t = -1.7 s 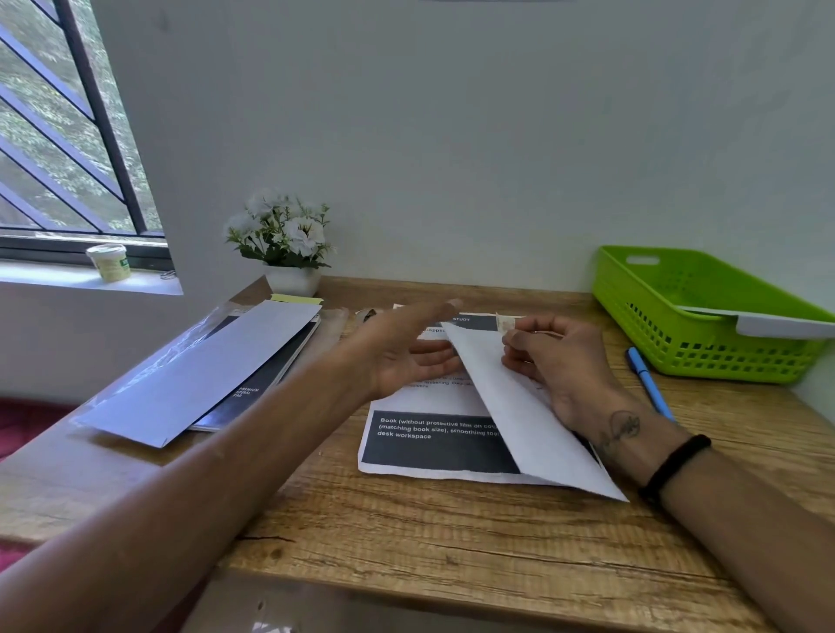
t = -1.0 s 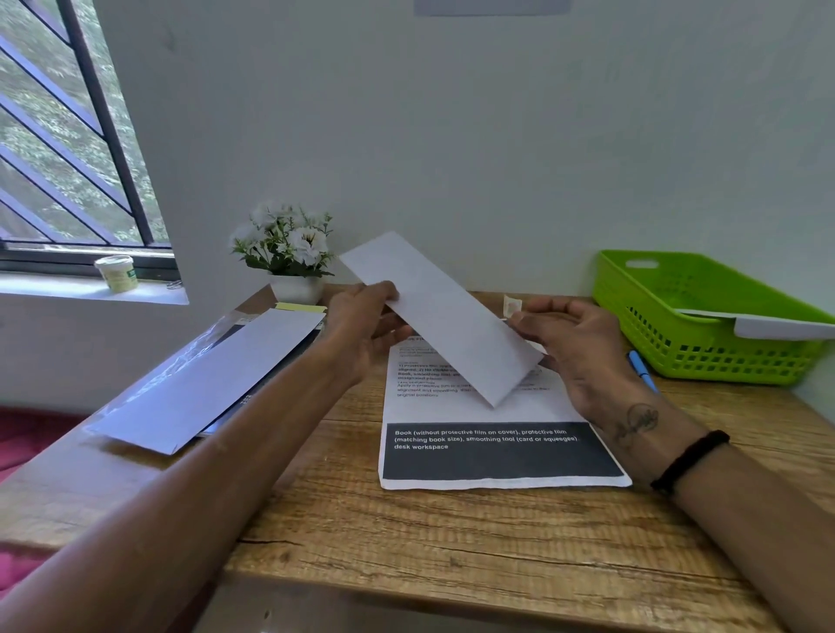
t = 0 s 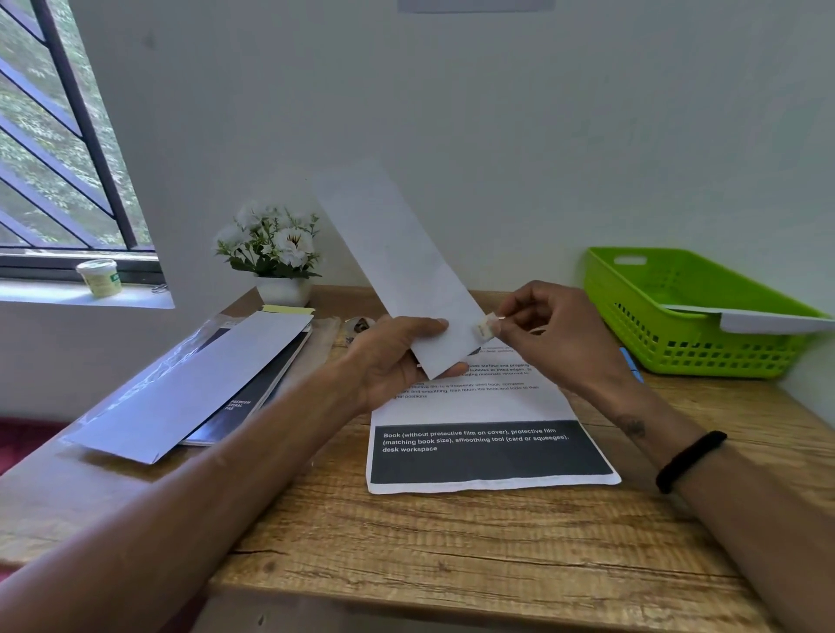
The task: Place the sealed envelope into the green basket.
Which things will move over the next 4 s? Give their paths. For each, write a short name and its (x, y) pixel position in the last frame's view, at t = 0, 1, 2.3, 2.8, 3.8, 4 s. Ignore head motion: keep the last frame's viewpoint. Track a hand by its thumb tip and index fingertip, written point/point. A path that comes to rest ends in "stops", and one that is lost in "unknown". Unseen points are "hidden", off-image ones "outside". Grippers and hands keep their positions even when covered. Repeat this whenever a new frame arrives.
sealed white envelope: (399, 268) (404, 274) (402, 274) (423, 296) (357, 374) (349, 373)
small postage stamp: (485, 329) (480, 338) (487, 337) (517, 322) (481, 337) (476, 334)
left hand: (449, 332)/(445, 323) (457, 340)/(453, 327) (457, 340)/(457, 326) (329, 222)/(373, 236) (470, 321)/(465, 322) (459, 319)/(453, 323)
right hand: (492, 323)/(501, 316) (488, 333)/(497, 323) (485, 332)/(502, 323) (517, 322)/(529, 308) (482, 331)/(494, 319) (474, 346)/(483, 332)

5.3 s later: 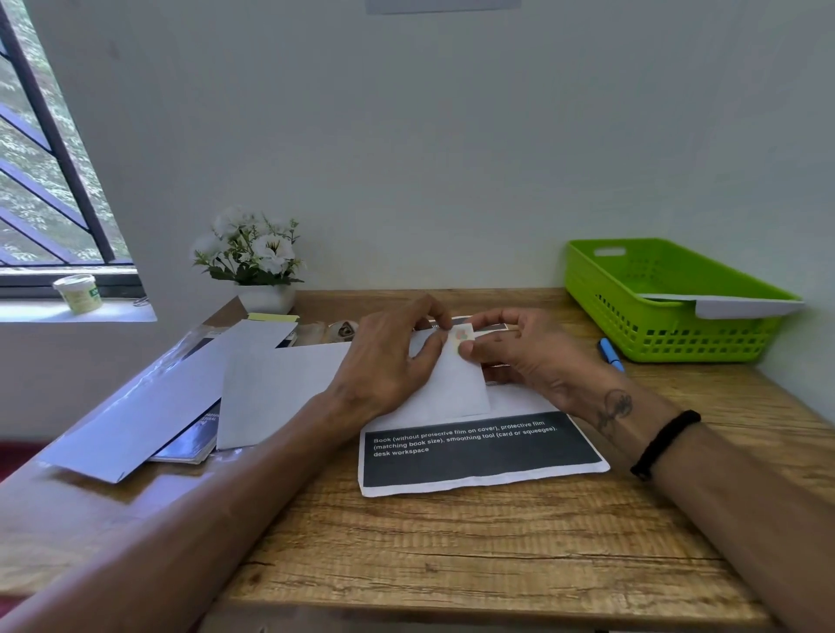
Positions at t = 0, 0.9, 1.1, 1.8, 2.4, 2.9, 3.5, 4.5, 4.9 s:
sealed white envelope: (337, 380) (340, 379) (339, 379) (419, 310) (466, 299) (491, 295) (604, 277) (732, 301) (707, 288)
small postage stamp: (462, 337) (468, 344) (468, 343) (516, 279) (549, 240) (550, 207) (657, 151) hidden hidden
left hand: (442, 332)/(446, 323) (444, 333)/(455, 326) (444, 331)/(455, 326) (323, 263)/(314, 266) (376, 296)/(392, 293) (408, 321)/(416, 319) (548, 325)/(540, 325) (794, 312)/(780, 336) (639, 348)/(633, 361)
right hand: (462, 350)/(466, 331) (465, 333)/(467, 334) (468, 324)/(464, 334) (511, 299)/(517, 289) (473, 319)/(479, 318) (497, 316)/(498, 307) (615, 321)/(626, 302) outside outside/(817, 287)

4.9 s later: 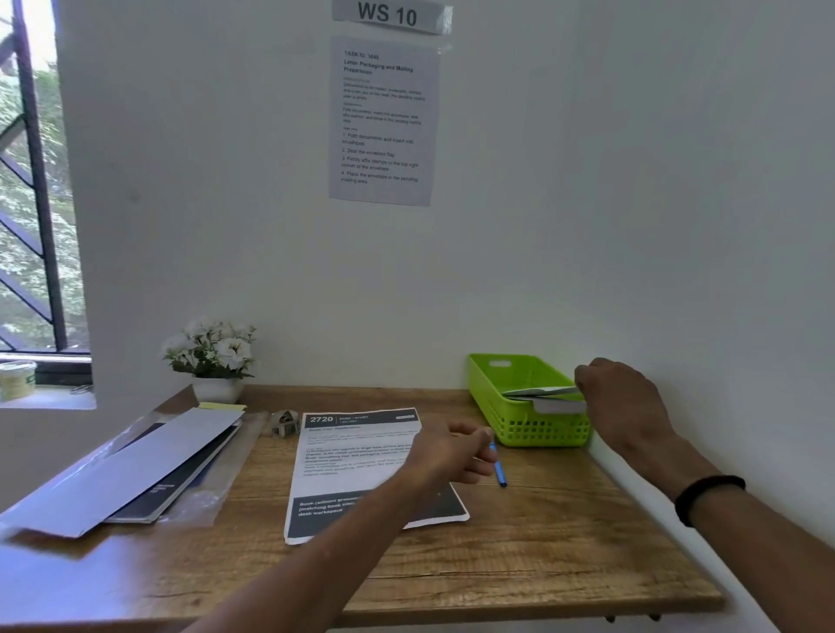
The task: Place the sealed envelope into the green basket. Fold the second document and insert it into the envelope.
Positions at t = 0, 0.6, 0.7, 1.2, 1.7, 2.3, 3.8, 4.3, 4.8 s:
printed paper document: (363, 463) (363, 463) (363, 463) (363, 463) (363, 463) (365, 457) (372, 441) stops
left hand: (489, 429)/(488, 439) (414, 445)/(412, 449) (419, 451)/(416, 452) (376, 439)/(373, 439) (346, 432)/(342, 426) (352, 426)/(329, 402) (335, 411)/(342, 408) (327, 416)/(342, 406) (311, 418)/(335, 406)
right hand: (604, 396)/(587, 392) (564, 410)/(555, 404) (568, 406)/(564, 413) (558, 407)/(557, 409) (397, 438)/(412, 397) (395, 431)/(409, 405) (423, 410)/(427, 400) (428, 411)/(427, 400) (426, 395)/(423, 400)

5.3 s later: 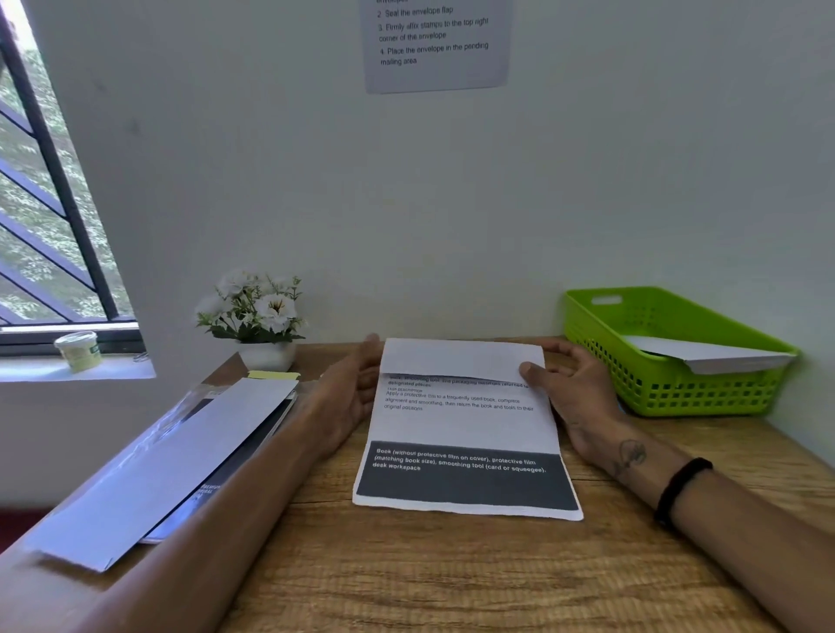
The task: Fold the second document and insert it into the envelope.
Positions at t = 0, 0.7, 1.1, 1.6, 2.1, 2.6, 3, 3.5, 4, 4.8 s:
printed paper document: (465, 420) (456, 446) (452, 483) (460, 499) (466, 436) (457, 410) (459, 432) (444, 471) (465, 452) (461, 409)
left hand: (379, 343)/(403, 360) (407, 360)/(399, 356) (428, 379)/(429, 382) (454, 388)/(452, 398) (425, 382)/(422, 375) (398, 379)/(402, 373) (409, 376)/(415, 373) (450, 405)/(453, 405) (425, 388)/(426, 403) (379, 341)/(389, 360)
right hand: (520, 369)/(535, 347) (507, 385)/(506, 350) (485, 388)/(489, 383) (468, 396)/(471, 399) (516, 350)/(519, 349) (523, 355)/(504, 353) (491, 385)/(494, 390) (472, 411)/(465, 400) (484, 382)/(489, 384) (533, 335)/(539, 334)

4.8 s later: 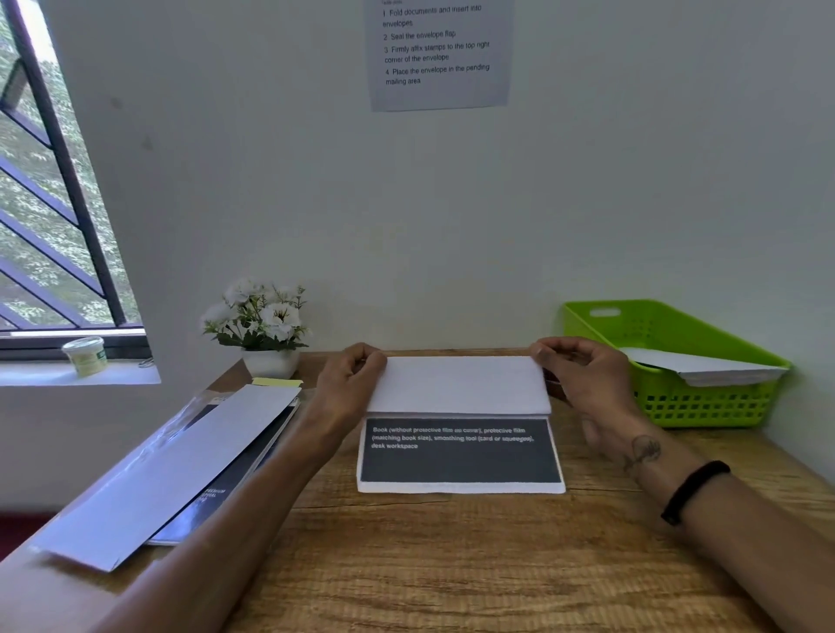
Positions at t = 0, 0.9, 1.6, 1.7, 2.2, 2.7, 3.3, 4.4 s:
printed paper document: (459, 418) (459, 379) (447, 394) (444, 397) (457, 398) (462, 403) (451, 393) (439, 438)
left hand: (381, 350)/(389, 369) (408, 390)/(407, 383) (397, 386)/(397, 373) (394, 383)/(391, 366) (428, 376)/(428, 373) (456, 389)/(457, 383) (404, 346)/(403, 346) (419, 402)/(421, 400)
right hand: (530, 346)/(537, 345) (512, 381)/(514, 360) (519, 386)/(496, 376) (533, 375)/(502, 369) (494, 374)/(488, 372) (474, 388)/(473, 389) (490, 371)/(488, 371) (463, 424)/(461, 406)

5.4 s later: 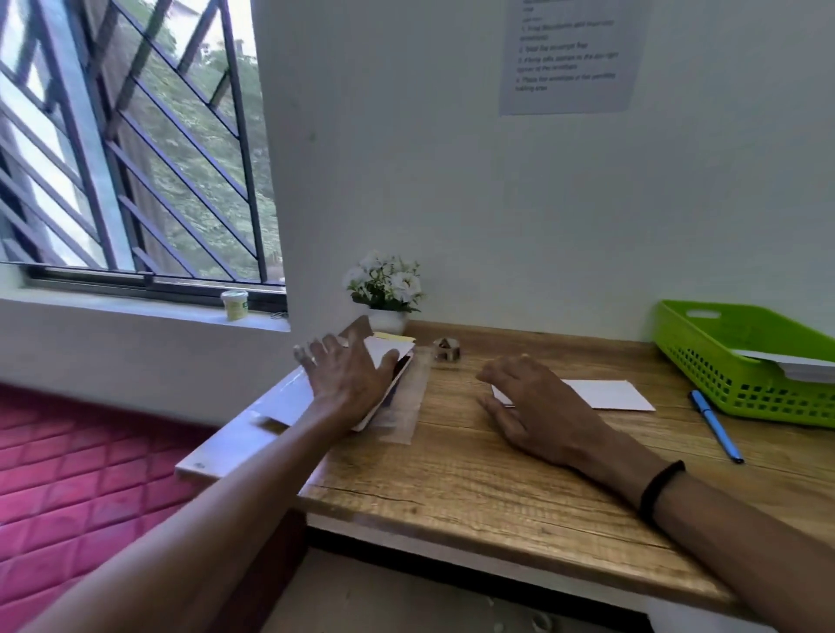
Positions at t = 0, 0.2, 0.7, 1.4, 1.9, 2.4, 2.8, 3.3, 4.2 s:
white envelope with yellow flap strip: (342, 378) (339, 382) (338, 377) (350, 366) (443, 341) (478, 347) (493, 346) (505, 336) (501, 343)
left hand: (394, 353)/(357, 339) (382, 375)/(338, 363) (385, 380)/(331, 350) (345, 326)/(341, 320) (435, 296)/(441, 300) (517, 392)/(513, 302) (508, 385)/(514, 311) (502, 376)/(497, 302) (513, 380)/(510, 310)
right hand: (483, 399)/(481, 382) (445, 397)/(447, 381) (433, 396)/(437, 383) (438, 389)/(433, 354) (542, 332)/(539, 323) (559, 360)/(557, 349) (553, 355)/(552, 343) (563, 346)/(552, 341) (589, 359)/(596, 351)

